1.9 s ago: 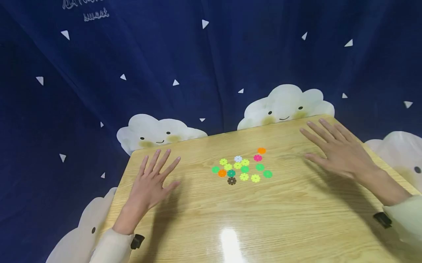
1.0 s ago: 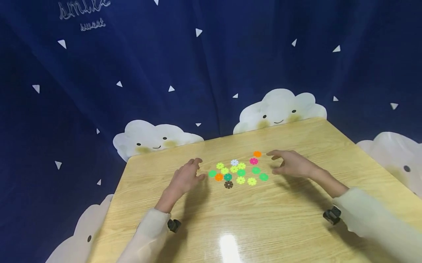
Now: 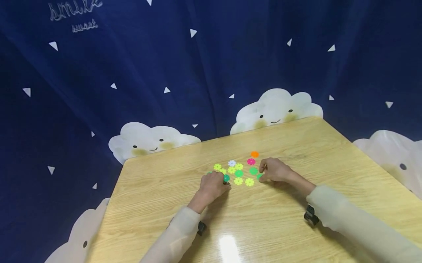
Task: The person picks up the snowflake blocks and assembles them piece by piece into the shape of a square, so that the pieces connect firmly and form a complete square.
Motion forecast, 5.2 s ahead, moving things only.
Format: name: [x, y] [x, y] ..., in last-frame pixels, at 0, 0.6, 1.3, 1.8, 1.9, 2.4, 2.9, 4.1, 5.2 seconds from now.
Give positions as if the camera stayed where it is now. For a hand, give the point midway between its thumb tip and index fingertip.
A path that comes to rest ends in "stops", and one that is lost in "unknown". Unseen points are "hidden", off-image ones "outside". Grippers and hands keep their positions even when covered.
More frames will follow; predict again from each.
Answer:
brown snowflake block: [227, 185] [227, 184] [228, 184] [233, 181] [232, 180] [234, 173] [233, 170] [230, 177] [234, 181]
green snowflake block: [260, 177] [261, 176] [259, 178] [254, 171] [255, 170] [255, 165] [251, 165] [237, 174] [239, 179]
left hand: [228, 188] [227, 187] [231, 185] [234, 179] [233, 178] [235, 171] [233, 168] [231, 175] [234, 179]
right hand: [262, 177] [262, 177] [261, 177] [255, 171] [255, 169] [255, 164] [254, 163] [242, 174] [245, 179]

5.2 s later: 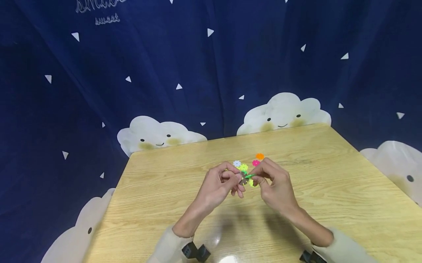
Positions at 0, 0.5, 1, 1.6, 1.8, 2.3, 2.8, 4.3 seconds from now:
brown snowflake block: [243, 178] [244, 179] [240, 174] [236, 177] [234, 177] [228, 177] stops
green snowflake block: [248, 177] [249, 177] [247, 174] [245, 176] [244, 177] [238, 175] stops
right hand: [254, 177] [255, 177] [252, 176] [249, 177] [253, 175] [264, 163] [261, 168] [256, 185]

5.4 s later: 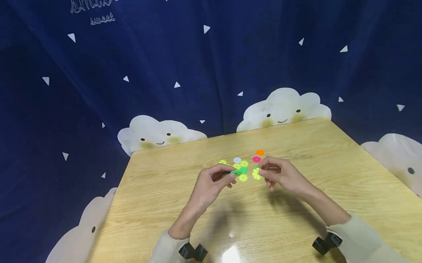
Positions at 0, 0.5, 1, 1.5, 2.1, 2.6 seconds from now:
yellow snowflake block: [257, 173] [253, 169] [249, 171] [248, 172] [246, 174] [244, 172]
right hand: [259, 173] [257, 168] [253, 168] stops

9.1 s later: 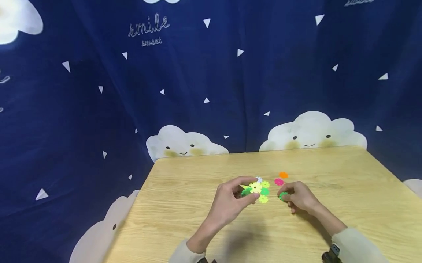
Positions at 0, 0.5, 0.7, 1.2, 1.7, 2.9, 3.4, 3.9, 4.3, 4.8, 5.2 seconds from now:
yellow snowflake block: [255, 188] [257, 189] [257, 189] [260, 190] [263, 192] [261, 191] [262, 191] [257, 189] [252, 188] [250, 189] [248, 190]
green snowflake block: [284, 196] [281, 195] [281, 194] [281, 186] [276, 187] [265, 187] [266, 188] [264, 187] [264, 187] [256, 183] [257, 181]
left hand: [261, 188] [262, 189] [263, 190] [265, 190] [267, 191] [267, 191] [268, 190] [269, 185] [268, 184] [258, 182] [255, 181]
right hand: [281, 197] [279, 191] [279, 191] [279, 181] [276, 182] [272, 188] [273, 186] [270, 186] [268, 186] [275, 176] [272, 187]

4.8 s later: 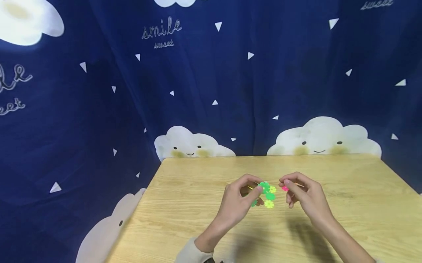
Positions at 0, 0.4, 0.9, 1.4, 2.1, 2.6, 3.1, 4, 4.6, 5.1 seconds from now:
brown snowflake block: hidden [247, 212] [250, 215] [252, 216] [255, 215] [258, 215] [262, 217] [267, 221] [269, 222] [271, 221]
green snowflake block: [254, 202] [253, 203] [251, 205] [252, 204] [255, 203] [257, 203] [261, 205] [264, 208] [266, 208] [267, 208]
yellow snowflake block: [256, 193] [255, 193] [252, 194] [253, 193] [254, 193] [256, 192] [260, 194] [262, 197] stops
green snowflake block: [264, 187] [260, 186] [254, 186] [253, 186] [254, 185] [256, 185] [260, 186] [261, 188] stops
yellow snowflake block: [269, 204] [269, 204] [269, 204] [269, 204] [276, 206] [278, 185] stops
left hand: [265, 186] [262, 185] [257, 182] [258, 182] [258, 181] [260, 181] [264, 183] [265, 185] stops
right hand: [283, 180] [279, 192] [271, 203] [270, 204] [275, 205] [279, 187] stops

